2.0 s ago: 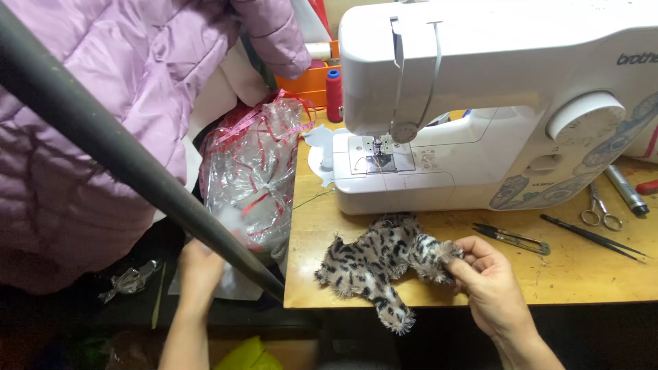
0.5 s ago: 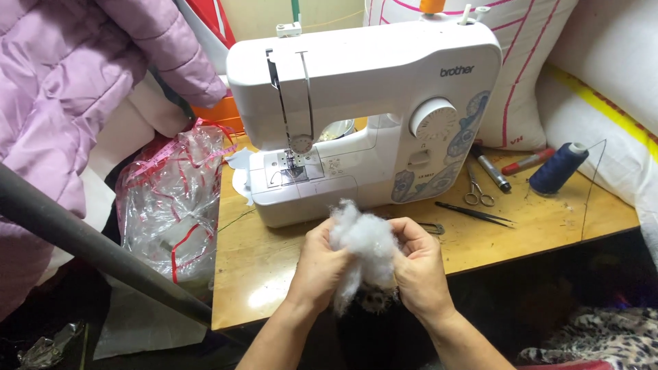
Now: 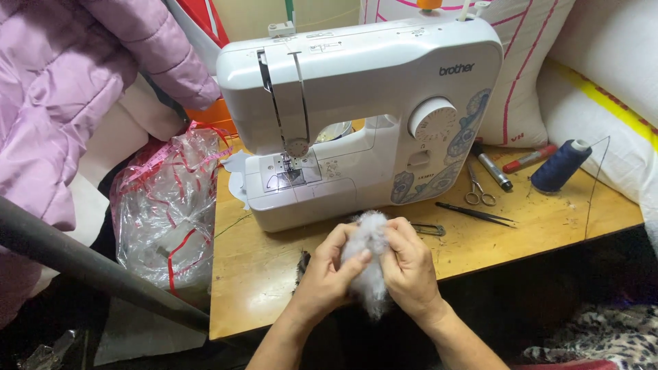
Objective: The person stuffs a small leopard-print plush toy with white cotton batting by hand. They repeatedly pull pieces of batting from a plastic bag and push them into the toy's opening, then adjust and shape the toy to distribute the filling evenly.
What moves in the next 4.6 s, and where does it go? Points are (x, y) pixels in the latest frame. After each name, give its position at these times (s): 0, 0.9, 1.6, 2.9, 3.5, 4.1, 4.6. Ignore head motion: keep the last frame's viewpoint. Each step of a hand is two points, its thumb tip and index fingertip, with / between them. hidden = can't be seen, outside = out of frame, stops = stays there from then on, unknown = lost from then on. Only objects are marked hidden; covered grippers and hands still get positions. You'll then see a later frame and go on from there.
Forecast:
leopard-print plush toy: (304, 269) (353, 229) (341, 265) (362, 240) (346, 249) (341, 248) (337, 248)
small clump of white cotton batting: (367, 257) (356, 261) (352, 268) (356, 276) (347, 280) hidden hidden
left hand: (366, 250)/(369, 239) (333, 264)/(336, 225) (350, 251)/(342, 237) (359, 300)/(361, 287) (341, 322)/(349, 289) (177, 233)/(176, 241) (190, 229)/(196, 242)
right hand: (383, 244)/(368, 244) (381, 250)/(368, 240) (370, 266)/(357, 263) (394, 237)/(359, 230) (374, 245)/(355, 245) (379, 261)/(383, 227) (376, 259)/(376, 229)

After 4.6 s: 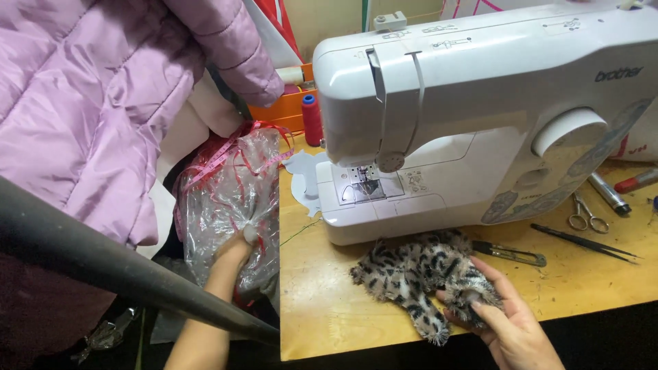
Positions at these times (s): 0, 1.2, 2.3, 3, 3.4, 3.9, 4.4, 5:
leopard-print plush toy: (424, 275) (417, 282) (443, 274) (462, 247) (455, 254) (470, 247) (422, 261) (466, 253)
large clump of white cotton batting: (250, 234) (238, 368) (504, 329) (465, 302) (505, 303) (484, 305) (485, 305) (473, 321)
left hand: (251, 231)/(255, 243) outside (491, 316)/(483, 272) (456, 256)/(443, 248) (509, 310)/(493, 295) (467, 292)/(462, 285) (475, 283)/(480, 258) (452, 259)/(448, 250)
right hand: (477, 298)/(471, 257) (476, 295)/(473, 285) (499, 295)/(504, 275) (492, 303)/(485, 296) (493, 287)/(498, 286) (496, 294)/(496, 284) (509, 292)/(490, 289) (496, 304)/(470, 289)

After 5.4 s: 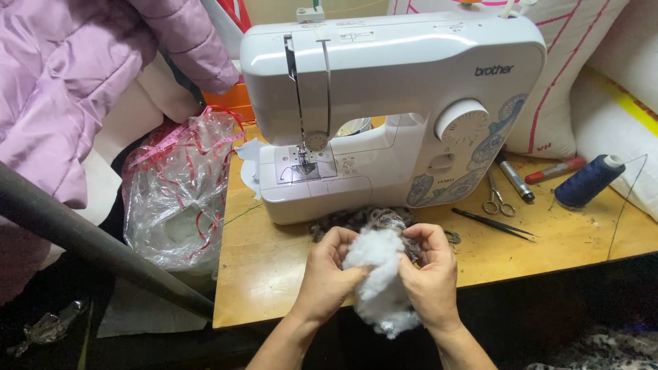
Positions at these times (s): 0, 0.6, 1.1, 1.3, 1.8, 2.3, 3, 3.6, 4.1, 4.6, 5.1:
leopard-print plush toy: (372, 221) (373, 224) (367, 225) (334, 238) (364, 231) (364, 237) (352, 231) (359, 239) (356, 236) (339, 236) (359, 230)
large clump of white cotton batting: (380, 275) (374, 285) (368, 289) (375, 287) (358, 293) (353, 301) (356, 278) (360, 293) (357, 287) (368, 279) (364, 277)
left hand: (379, 272)/(365, 245) (378, 271)/(370, 246) (360, 253)/(357, 231) (366, 262)/(367, 235) (366, 250)/(352, 249) (366, 279)/(356, 260) (355, 301)/(342, 260) (372, 276)/(355, 259) (337, 258)/(341, 242) (365, 288)/(364, 272) (355, 269)/(351, 264)
right hand: (396, 253)/(402, 235) (402, 275)/(399, 253) (393, 280)/(387, 269) (393, 267)/(395, 258) (382, 290)/(375, 286) (381, 291)/(380, 286) (395, 269)/(399, 258) (380, 288)/(382, 275) (374, 296)/(365, 289) (383, 280)/(381, 256) (377, 277)/(369, 267)

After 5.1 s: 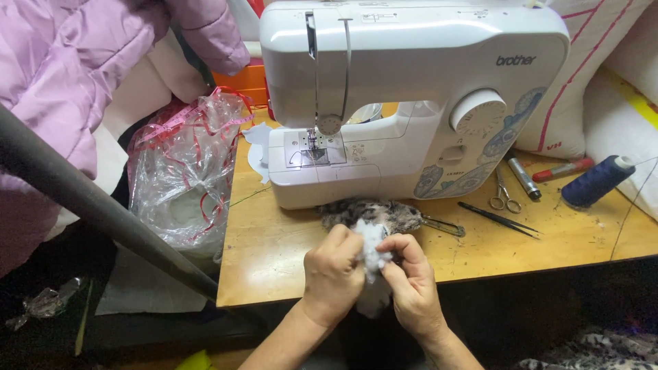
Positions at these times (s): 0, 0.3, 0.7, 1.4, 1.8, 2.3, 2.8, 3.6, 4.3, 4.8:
leopard-print plush toy: (370, 216) (371, 216) (367, 219) (369, 223) (358, 221) (338, 222) (363, 222) (360, 229) (347, 226) (359, 252)
large clump of white cotton batting: (372, 262) (379, 269) (366, 278) (362, 274) (367, 270) (372, 259) (368, 269) (365, 258) (380, 249) hidden
left hand: (363, 255)/(360, 249) (372, 248)/(364, 212) (367, 254)/(356, 246) (363, 256)/(364, 247) (365, 246)/(366, 226) (369, 257)/(369, 248) (357, 266)/(363, 249) (356, 260)/(365, 242) (364, 259)/(372, 245) (370, 236)/(347, 194)
right hand: (386, 263)/(379, 252) (398, 266)/(396, 254) (388, 277)/(382, 260) (389, 265)/(394, 255) (392, 262)/(379, 257) (392, 262)/(388, 254) (394, 273)/(396, 262) (383, 270)/(364, 260) (380, 273)/(379, 278) (403, 253)/(383, 235)

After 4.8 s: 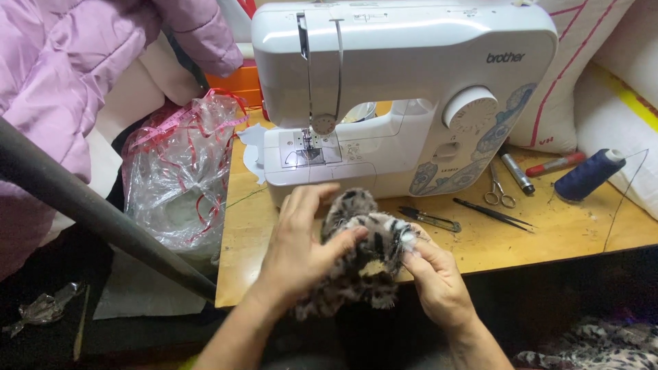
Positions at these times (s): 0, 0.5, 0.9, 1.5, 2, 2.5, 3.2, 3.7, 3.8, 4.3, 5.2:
leopard-print plush toy: (355, 252) (374, 287) (378, 300) (368, 291) (389, 279) (407, 252) (401, 244) (419, 244) (423, 234) (425, 248) (432, 244)
left hand: (365, 235)/(342, 194) (385, 233)/(385, 228) (393, 240)/(392, 246) (392, 230)/(382, 233) (411, 228)/(400, 213) (394, 245)/(392, 247) (381, 207)/(384, 201) (416, 234)/(410, 217) (398, 225)/(408, 209) (419, 221)/(417, 216) (404, 217)/(409, 206)
right hand: (398, 252)/(378, 234) (398, 260)/(386, 229) (365, 286)/(367, 247) (378, 278)/(365, 269) (384, 290)/(379, 255) (379, 287)/(377, 282) (374, 284)/(373, 247) (396, 269)/(394, 228) (408, 261)/(404, 230) (392, 280)/(383, 236) (383, 286)/(390, 241)

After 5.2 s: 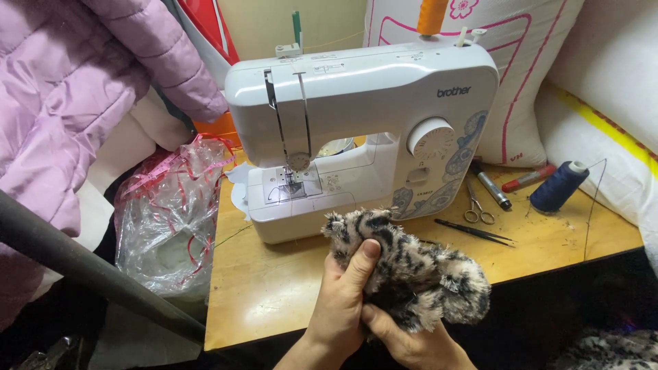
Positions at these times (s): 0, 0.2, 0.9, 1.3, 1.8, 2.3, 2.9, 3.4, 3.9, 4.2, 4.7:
leopard-print plush toy: (405, 265) (398, 254) (380, 246) (394, 255) (396, 258) (398, 263) (432, 282) (412, 259) (406, 259) (409, 274) (399, 243)
left hand: (373, 242)/(381, 231) (368, 237)/(373, 222) (349, 226)/(348, 208) (376, 244)/(380, 225) (346, 231)/(355, 212) (372, 240)/(382, 220) (388, 248)/(398, 234) (358, 237)/(379, 231) (390, 248)/(392, 231) (404, 265)/(404, 241) (329, 225)/(350, 216)
right hand: (364, 310)/(368, 265) (381, 276)/(366, 241) (358, 287)/(357, 243) (370, 297)/(353, 276) (367, 305)/(359, 266) (369, 291)/(382, 236) (397, 291)/(420, 249) (382, 281)/(375, 254) (379, 302)/(372, 267) (386, 320)/(380, 282) (394, 271)/(384, 279)

